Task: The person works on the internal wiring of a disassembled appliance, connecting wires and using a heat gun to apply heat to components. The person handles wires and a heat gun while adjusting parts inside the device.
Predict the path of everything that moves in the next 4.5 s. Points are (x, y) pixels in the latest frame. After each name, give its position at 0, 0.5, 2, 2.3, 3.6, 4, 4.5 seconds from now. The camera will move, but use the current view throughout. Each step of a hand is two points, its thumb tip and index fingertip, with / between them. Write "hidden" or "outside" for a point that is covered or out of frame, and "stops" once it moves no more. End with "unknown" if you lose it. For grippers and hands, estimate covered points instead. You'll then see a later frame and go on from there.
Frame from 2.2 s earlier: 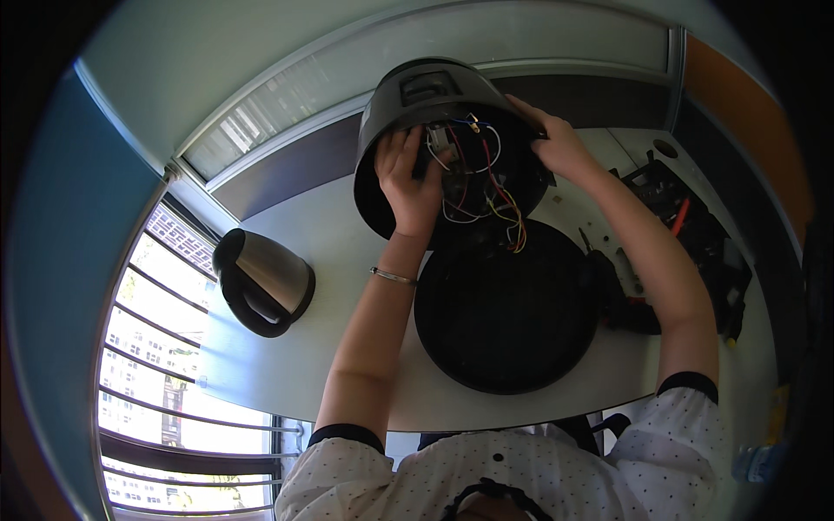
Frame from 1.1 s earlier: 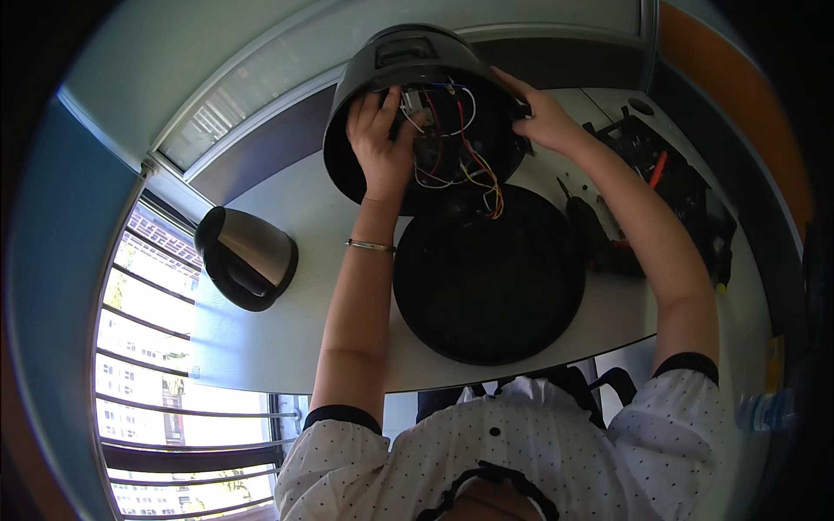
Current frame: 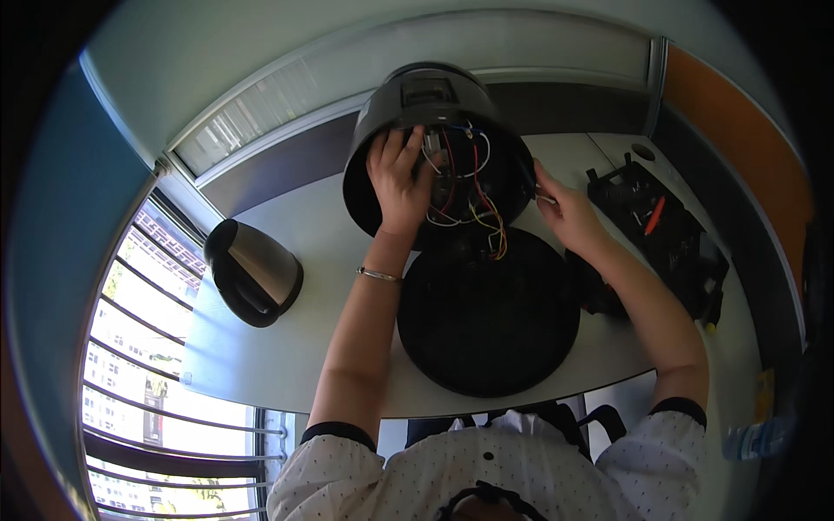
grey rice cooker body with exposed wiring: (438, 156) (443, 165) (438, 156) (442, 157) (424, 150) (418, 158) (419, 158)
right hand: (538, 203)/(533, 159) (604, 203)/(597, 193) (613, 240)/(614, 231) (615, 243)/(613, 237) (467, 159)/(463, 135) (444, 129)/(440, 124) (450, 126)/(447, 122)

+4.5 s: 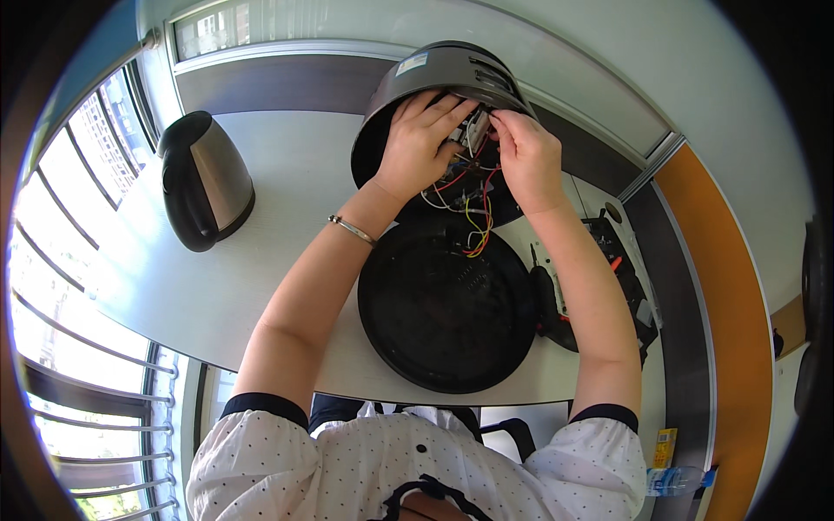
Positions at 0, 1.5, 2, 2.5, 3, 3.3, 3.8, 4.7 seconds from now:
grey rice cooker body with exposed wiring: (446, 134) (457, 149) (457, 141) (455, 136) stops
small metal bracket: hidden (593, 278) (575, 294) stops
left hand: (455, 146)/(476, 99) (444, 133)/(458, 96) (448, 137)/(461, 98) (453, 141)/(465, 100) (460, 143)/(471, 101) (460, 144)/(467, 107) (461, 149)/(463, 102) (458, 137)/(452, 92)
right hand: (494, 121)/(494, 116) (599, 269)/(599, 267) (589, 283)/(588, 273) (487, 121)/(496, 76) (487, 114)/(486, 77) (486, 114)/(486, 78) (490, 112)/(492, 75) (485, 107)/(485, 74)

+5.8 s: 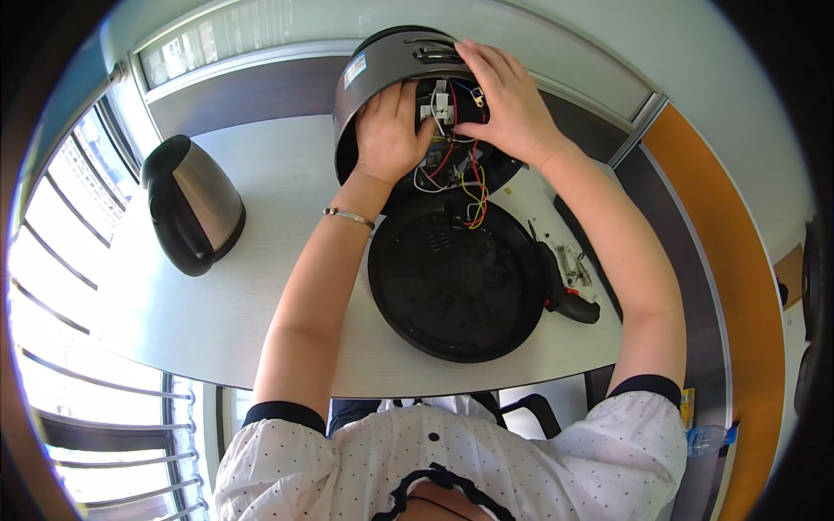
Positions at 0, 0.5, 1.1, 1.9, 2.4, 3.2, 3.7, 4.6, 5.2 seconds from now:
left hand: (431, 119)/(416, 76) (430, 119)/(417, 76) (435, 119)/(419, 77) (449, 125)/(424, 78) (435, 114)/(421, 78) (425, 109)/(416, 79) (446, 119)/(424, 79) (442, 124)/(406, 72) (437, 120)/(397, 74)
right hand: (461, 116)/(461, 45) (449, 118)/(461, 51) (454, 113)/(463, 57) (466, 104)/(468, 58) (462, 104)/(466, 63) (455, 101)/(456, 55) (466, 102)/(468, 63) (461, 101)/(468, 64) (470, 118)/(478, 69)

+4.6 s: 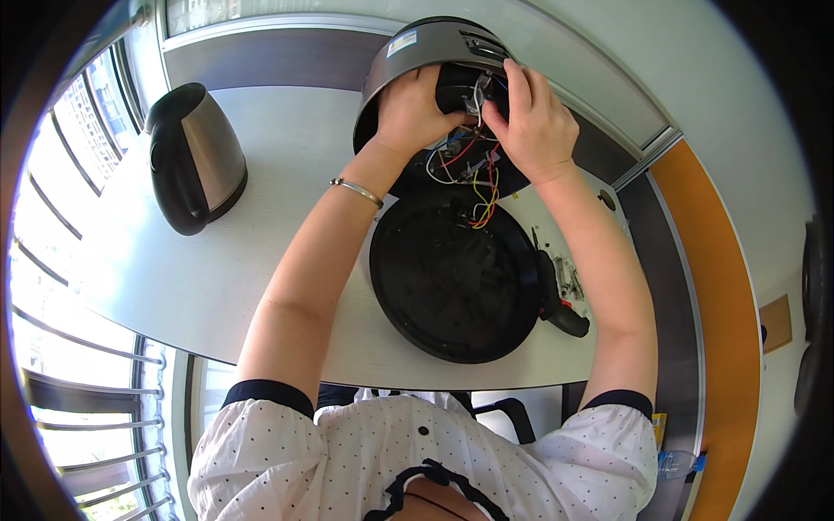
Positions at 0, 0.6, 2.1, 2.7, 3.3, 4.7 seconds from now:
left hand: (466, 117)/(440, 59) (461, 112)/(431, 60) (455, 115)/(432, 59) stops
right hand: (493, 98)/(509, 64) (498, 117)/(518, 70) (484, 110)/(506, 67) (497, 102)/(506, 66) (494, 104)/(507, 66) (552, 301)/(589, 291)

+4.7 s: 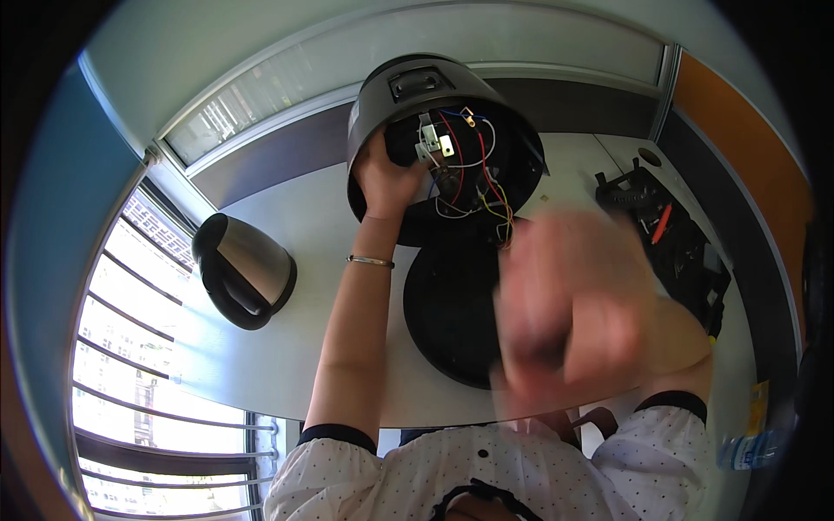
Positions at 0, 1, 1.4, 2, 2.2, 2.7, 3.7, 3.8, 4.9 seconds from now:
grey rice cooker body with exposed wiring: (446, 148) (442, 149) (441, 151) (437, 147) (436, 144) (429, 147) (427, 143) (428, 143) (435, 140)
left hand: (437, 154)/(387, 117) (441, 149)/(394, 111) (441, 148)/(398, 110) (446, 149)/(401, 110) (449, 149)/(405, 110) (448, 151)/(410, 107) (439, 150)/(416, 120) (437, 150)/(415, 123) (424, 106)/(421, 105)
right hand: (504, 342)/(483, 344) (446, 97)/(443, 88) (448, 95)/(442, 89) (451, 98)/(449, 90) (460, 90)/(453, 85) (459, 88)/(450, 82) (460, 89)/(453, 83) (462, 90)/(453, 83) (458, 104)/(450, 88)

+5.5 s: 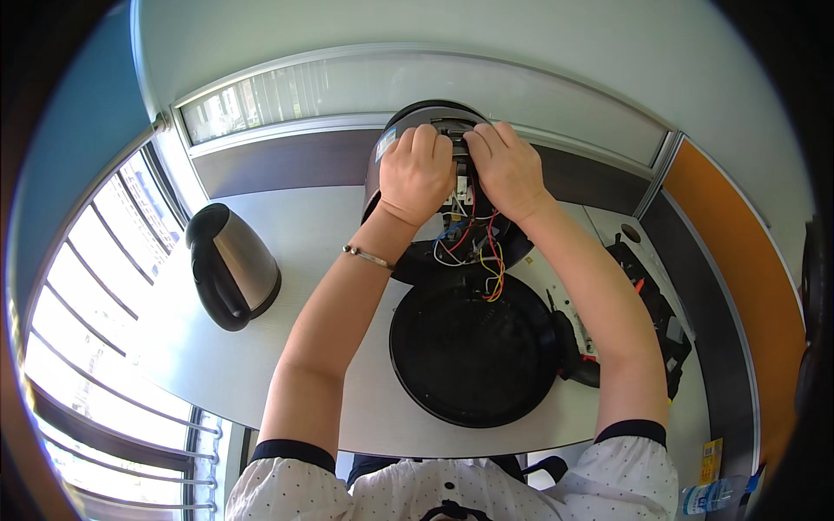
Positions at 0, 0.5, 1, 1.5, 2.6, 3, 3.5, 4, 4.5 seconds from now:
grey rice cooker body with exposed wiring: (448, 193) (454, 195) (461, 205) (459, 206) (464, 197) (467, 199) stops
left hand: (441, 155)/(445, 147) (447, 156)/(452, 149) (436, 153)/(437, 152) (428, 143)/(432, 144) (433, 131)/(439, 126) (430, 128)/(433, 128) (431, 127)/(437, 127) (427, 129)/(440, 120) (436, 129)/(444, 123)
right hand: (476, 155)/(474, 141) (482, 158)/(477, 143) (503, 184)/(522, 148) (528, 214)/(523, 172) (551, 228)/(555, 192) (472, 279)/(462, 246) (433, 280)/(442, 246) (434, 287)/(442, 242) (433, 279)/(440, 239)

